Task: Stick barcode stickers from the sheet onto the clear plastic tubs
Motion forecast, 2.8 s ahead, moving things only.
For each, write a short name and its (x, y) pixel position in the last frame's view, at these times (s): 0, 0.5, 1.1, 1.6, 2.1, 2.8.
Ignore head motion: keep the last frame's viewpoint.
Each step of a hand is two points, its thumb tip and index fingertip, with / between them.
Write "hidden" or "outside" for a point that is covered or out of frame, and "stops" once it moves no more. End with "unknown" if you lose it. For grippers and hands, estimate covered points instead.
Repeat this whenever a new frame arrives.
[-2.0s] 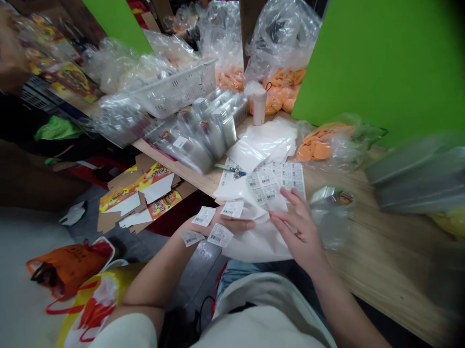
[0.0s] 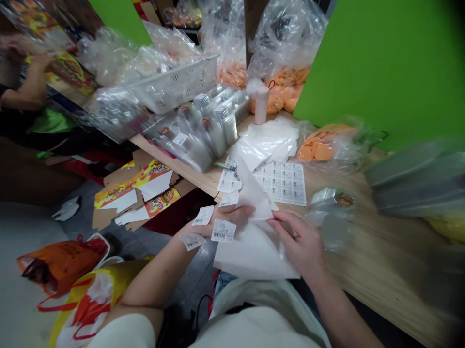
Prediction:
white barcode sticker sheet: (254, 232) (254, 227) (237, 222) (264, 224) (251, 228) (241, 250)
white barcode sticker: (193, 242) (192, 240) (196, 233) (208, 243) (208, 235) (169, 232)
white barcode sticker: hidden hidden (324, 187) (292, 194) (264, 199) (221, 163)
white barcode sticker: (229, 199) (228, 195) hidden hidden hidden (206, 192)
white barcode sticker: (223, 231) (221, 226) (227, 217) (238, 231) (238, 224) (198, 225)
white barcode sticker: (203, 216) (202, 213) hidden hidden hidden (179, 209)
left hand: (252, 210)/(250, 215) (252, 205)/(250, 208) (245, 219)/(259, 205) (247, 233)/(270, 205) (252, 227)/(258, 209) (238, 221)/(247, 185)
right hand: (275, 222)/(271, 216) (278, 222)/(274, 212) (337, 192)/(329, 189) (290, 217)/(283, 203) (274, 219)/(274, 195) (275, 216)/(269, 186)

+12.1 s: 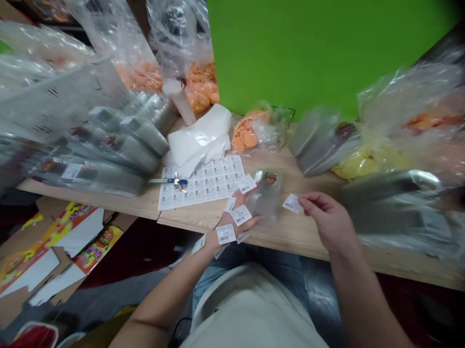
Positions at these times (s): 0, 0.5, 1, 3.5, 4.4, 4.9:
white barcode sticker: (220, 251) (221, 251) (231, 252) hidden (171, 247) (177, 231)
white barcode sticker: (247, 184) hidden hidden hidden (250, 201) (285, 204)
white barcode sticker: (293, 203) (267, 204) (265, 206) hidden hidden hidden
white barcode sticker: (230, 204) hidden hidden hidden (218, 204) (184, 194)
white barcode sticker: (240, 215) (235, 214) (237, 209) hidden (229, 222) (196, 208)
white barcode sticker: (225, 234) (224, 233) (230, 231) hidden (206, 238) hidden
left hand: (261, 217)/(257, 188) (257, 215)/(250, 188) (258, 205)/(248, 187) unknown
right hand: (299, 200)/(300, 199) (272, 198)/(276, 181) (269, 200)/(274, 185) (268, 188)/(265, 169) (254, 199)/(251, 199) unknown

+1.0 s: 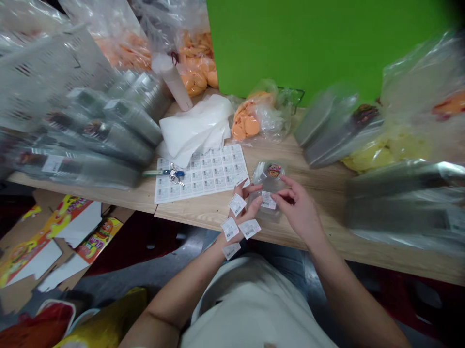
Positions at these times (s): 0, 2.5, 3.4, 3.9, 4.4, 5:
white barcode sticker: (231, 250) hidden (165, 247) (174, 226) (212, 237) (186, 251)
white barcode sticker: hidden hidden (252, 198) (291, 200) (323, 203) (279, 172)
white barcode sticker: hidden hidden (216, 200) (180, 187) hidden hidden
white barcode sticker: (237, 204) hidden (228, 220) (194, 202) (241, 213) (229, 225)
white barcode sticker: (249, 228) hidden hidden hidden (257, 227) (237, 244)
white barcode sticker: (230, 228) hidden (203, 237) hidden hidden (218, 250)
white barcode sticker: hidden hidden (193, 217) hidden hidden (207, 227)
right hand: (272, 195)/(278, 177) (272, 181)/(269, 160) (256, 196)/(253, 196) unknown

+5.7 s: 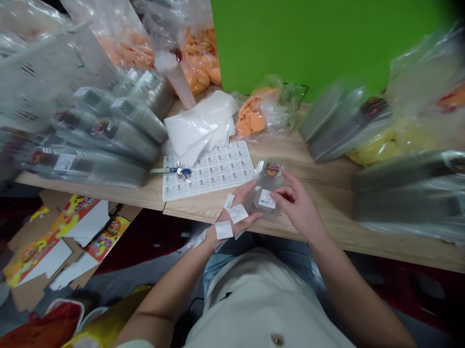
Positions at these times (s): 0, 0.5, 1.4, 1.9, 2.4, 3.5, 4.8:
clear plastic tub: (267, 189) (266, 189) (272, 190) outside hidden hidden hidden
white barcode sticker: (200, 239) (207, 239) (210, 243) (222, 230) (204, 244) hidden (223, 227)
white barcode sticker: (267, 199) (265, 200) (280, 208) outside hidden hidden hidden
white barcode sticker: hidden hidden (233, 192) (277, 191) (285, 224) (266, 196) hidden
white barcode sticker: (238, 213) (240, 205) (266, 210) (289, 215) (282, 242) (244, 200) (297, 218)
white barcode sticker: hidden hidden (239, 223) hidden hidden (253, 222) hidden
white barcode sticker: (224, 229) (230, 227) (246, 228) (260, 229) (251, 250) (235, 222) (266, 229)
white barcode sticker: hidden hidden (216, 215) (249, 205) (241, 219) hidden (252, 205)
left hand: (262, 216)/(256, 184) (262, 202)/(254, 179) (266, 201)/(259, 175) (305, 218)/(323, 204) (277, 234)/(280, 231) (264, 199)/(255, 176) (313, 222)/(320, 219)
right hand: (272, 194)/(281, 171) (270, 196)/(276, 174) (276, 220)/(297, 186) outside (292, 213)/(286, 212) (280, 192)/(290, 173) (340, 227)/(336, 213)

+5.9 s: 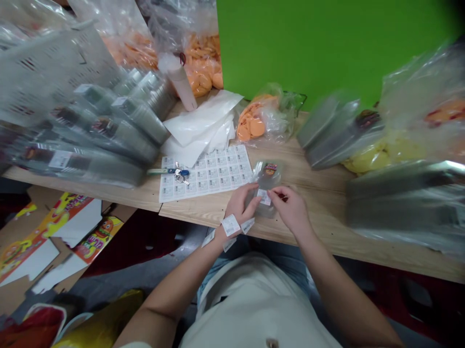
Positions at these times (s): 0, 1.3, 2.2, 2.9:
clear plastic tub: (265, 187) (305, 180) hidden hidden
clear plastic tub: hidden (282, 193) (282, 193) (263, 190)
white barcode sticker: (209, 238) (219, 238) (248, 244) (201, 239)
white barcode sticker: (264, 197) (298, 196) hidden hidden
white barcode sticker: (247, 225) (230, 209) (281, 225) (263, 198)
white barcode sticker: (230, 225) (213, 217) (254, 215) (223, 225)
left hand: (260, 199)/(260, 187) (237, 178)/(237, 173) (312, 208)/(309, 198) (250, 201)/(256, 186)
right hand: (270, 192)/(269, 195) (287, 212)/(304, 183) (377, 220)/(379, 196) (265, 194)/(275, 172)

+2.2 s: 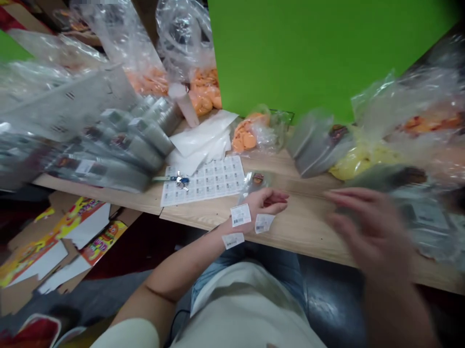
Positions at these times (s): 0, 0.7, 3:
clear plastic tub: (255, 187) (247, 192) hidden
white barcode sticker: (233, 240) (194, 237) hidden
white barcode sticker: (264, 223) (253, 203) hidden
white barcode sticker: (240, 215) (214, 225) hidden
left hand: (288, 207)/(289, 200) (240, 204)/(245, 191) unknown
right hand: (335, 214)/(333, 193) (254, 198)/(264, 179) (274, 232)/(270, 219)

